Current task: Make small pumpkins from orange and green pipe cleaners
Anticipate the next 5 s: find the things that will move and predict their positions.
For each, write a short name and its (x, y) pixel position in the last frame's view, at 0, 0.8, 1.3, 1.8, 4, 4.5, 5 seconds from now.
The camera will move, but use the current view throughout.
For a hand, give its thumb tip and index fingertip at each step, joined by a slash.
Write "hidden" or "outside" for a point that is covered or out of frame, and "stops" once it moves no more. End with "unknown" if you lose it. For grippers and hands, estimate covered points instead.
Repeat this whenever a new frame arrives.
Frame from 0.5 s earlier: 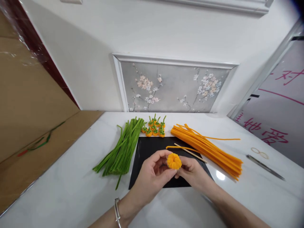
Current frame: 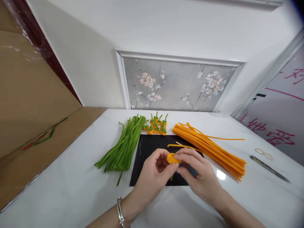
small orange pipe cleaner pumpkin with green stem: (173, 159) (178, 165) (172, 157) (172, 141) (169, 123) stops
left hand: (178, 164)/(174, 160) (172, 162)/(176, 164) (170, 161)/(171, 159) (170, 158)/(167, 150) unknown
right hand: (180, 166)/(175, 159) (180, 167)/(176, 164) (175, 169)/(174, 166) (183, 141)/(181, 145) (227, 121)/(229, 116) (229, 120)/(231, 116) (184, 113)/(179, 108)

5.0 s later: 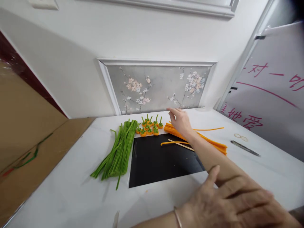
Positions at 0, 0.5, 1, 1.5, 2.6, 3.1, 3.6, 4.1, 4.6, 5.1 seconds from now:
orange pipe cleaner with bent tip: (180, 142) (166, 144) (191, 120) (193, 126) (202, 178) (200, 160) (187, 176) (186, 173) (178, 179) (178, 181)
orange pipe cleaner: (207, 130) (207, 130) (207, 130) (205, 131) (169, 162) (156, 168) (150, 191) (158, 191) (155, 191) (153, 192)
left hand: outside (186, 183)/(194, 192) (174, 158)/(175, 162) (174, 166)/(178, 165) (161, 140)/(163, 141) (155, 151)/(158, 146) (157, 153)/(160, 157) (165, 155)/(163, 155) (159, 155)/(161, 156) (159, 155)/(161, 156)
right hand: (171, 113)/(167, 109) (170, 143)/(167, 145) (190, 120)/(184, 120) (189, 127)/(190, 125) (160, 157)/(166, 162) (169, 143)/(169, 147) (166, 152)/(164, 160) (164, 156)/(162, 165) (161, 158)/(163, 171) (161, 163)/(163, 174)

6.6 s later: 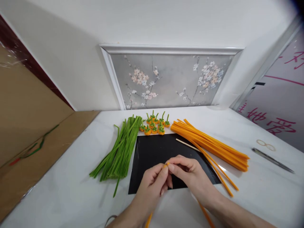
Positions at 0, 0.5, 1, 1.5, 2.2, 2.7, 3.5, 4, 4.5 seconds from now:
orange pipe cleaner with bent tip: (198, 201) (179, 168) (178, 170) (180, 171) (176, 172) (174, 172) (171, 171) stops
orange pipe cleaner: (150, 217) (155, 205) (153, 203) (153, 204) (144, 216) (145, 211) (142, 212) (141, 210) (144, 209)
left hand: (170, 166)/(171, 183) (167, 161)/(167, 179) (168, 164)/(165, 177) (172, 168)/(169, 178) (172, 181)/(171, 184) (172, 170)/(169, 179) (166, 179)/(166, 182) (167, 175)/(168, 179) (168, 174)/(170, 178)
right hand: (168, 165)/(165, 169) (170, 167)/(166, 170) (173, 172)/(163, 170) (177, 169)/(163, 168) (177, 178)/(164, 178) (175, 173)/(169, 172) (176, 180)/(167, 181) (177, 172)/(169, 176) (178, 168)/(169, 170)

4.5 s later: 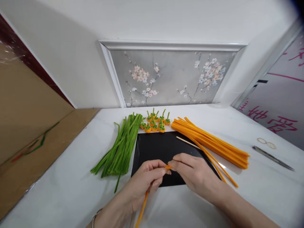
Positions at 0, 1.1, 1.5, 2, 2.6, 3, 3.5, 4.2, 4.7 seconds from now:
orange pipe cleaner with bent tip: (170, 167) (169, 167) (168, 166) (172, 169) (168, 163) (182, 170) (205, 182) (219, 163) (241, 177)
orange pipe cleaner: (144, 204) (146, 204) (147, 204) (145, 204) (142, 204) (144, 204) (128, 192) (137, 221) (128, 192)
left hand: (168, 170)/(170, 174) (166, 170)/(168, 174) (168, 170)/(168, 173) (160, 173)/(167, 173) (167, 163)/(167, 173) (168, 166)/(167, 176) (167, 178)/(173, 178) (171, 170)/(170, 184) (168, 178)/(173, 172)
right hand: (178, 165)/(169, 167) (176, 164)/(168, 167) (175, 166)/(169, 171) (177, 170)/(178, 177) (176, 165)/(166, 163) (175, 165)/(170, 173) (180, 176)/(183, 181) (181, 168)/(177, 175) (180, 170)/(185, 181)

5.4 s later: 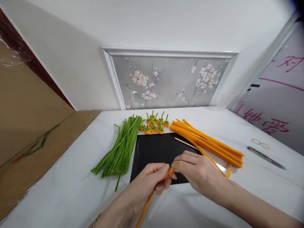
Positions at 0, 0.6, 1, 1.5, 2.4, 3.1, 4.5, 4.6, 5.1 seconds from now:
orange pipe cleaner with bent tip: (227, 174) (226, 175) (231, 171) (256, 219) (251, 187) (287, 174) outside (303, 171) (285, 169)
orange pipe cleaner: (150, 199) (170, 172) (128, 190) (174, 172) (174, 163) (186, 147) (217, 135) (203, 140) (214, 152)
thin wooden stick: (187, 144) (187, 144) (187, 144) (187, 144) (187, 144) (187, 144) (180, 145) (175, 145) (172, 160)
left hand: (173, 164)/(174, 180) (168, 172)/(166, 188) (166, 174)/(171, 168) (174, 173)/(176, 181) (172, 165)/(173, 173) (167, 156)/(164, 158) (167, 143)/(170, 147) (163, 145)/(165, 150) (172, 150)/(175, 160)
right hand: (180, 166)/(174, 176) (183, 169)/(179, 178) (176, 177)/(183, 181) (184, 168)/(185, 179) (176, 167)/(172, 164) (202, 140)/(198, 146) (203, 135)/(197, 133) (196, 140)/(189, 139) (186, 157)/(178, 160)

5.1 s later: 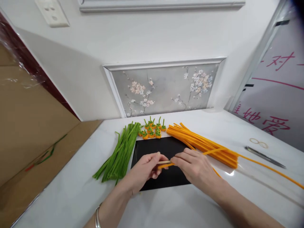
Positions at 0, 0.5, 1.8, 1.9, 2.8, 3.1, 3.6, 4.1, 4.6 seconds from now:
orange pipe cleaner with bent tip: (267, 167) (262, 169) (258, 168) (259, 168) (251, 158) (229, 147) (235, 146) (244, 151) (248, 146)
orange pipe cleaner: (204, 154) (199, 152) (200, 155) (200, 154) (188, 163) (173, 167) (170, 169) (173, 165) (175, 172)
thin wooden stick: (164, 163) (178, 178) (194, 186) (200, 188) (166, 169) (181, 175) (174, 156) (182, 164) (192, 174)
left hand: (164, 153)/(168, 163) (167, 167)/(168, 179) (171, 183)/(171, 193) (173, 183)/(173, 192) (167, 169)/(175, 163) (168, 174)/(174, 156) (159, 162)/(166, 159) (163, 168)/(170, 169) (169, 175)/(179, 172)
right hand: (179, 160)/(172, 163) (175, 166)/(171, 171) (177, 169)/(178, 172) (175, 165)/(176, 168) (175, 164)/(172, 168) (174, 159)/(174, 164) (173, 177)/(177, 180) (174, 163)/(176, 165) (178, 163)/(182, 170)

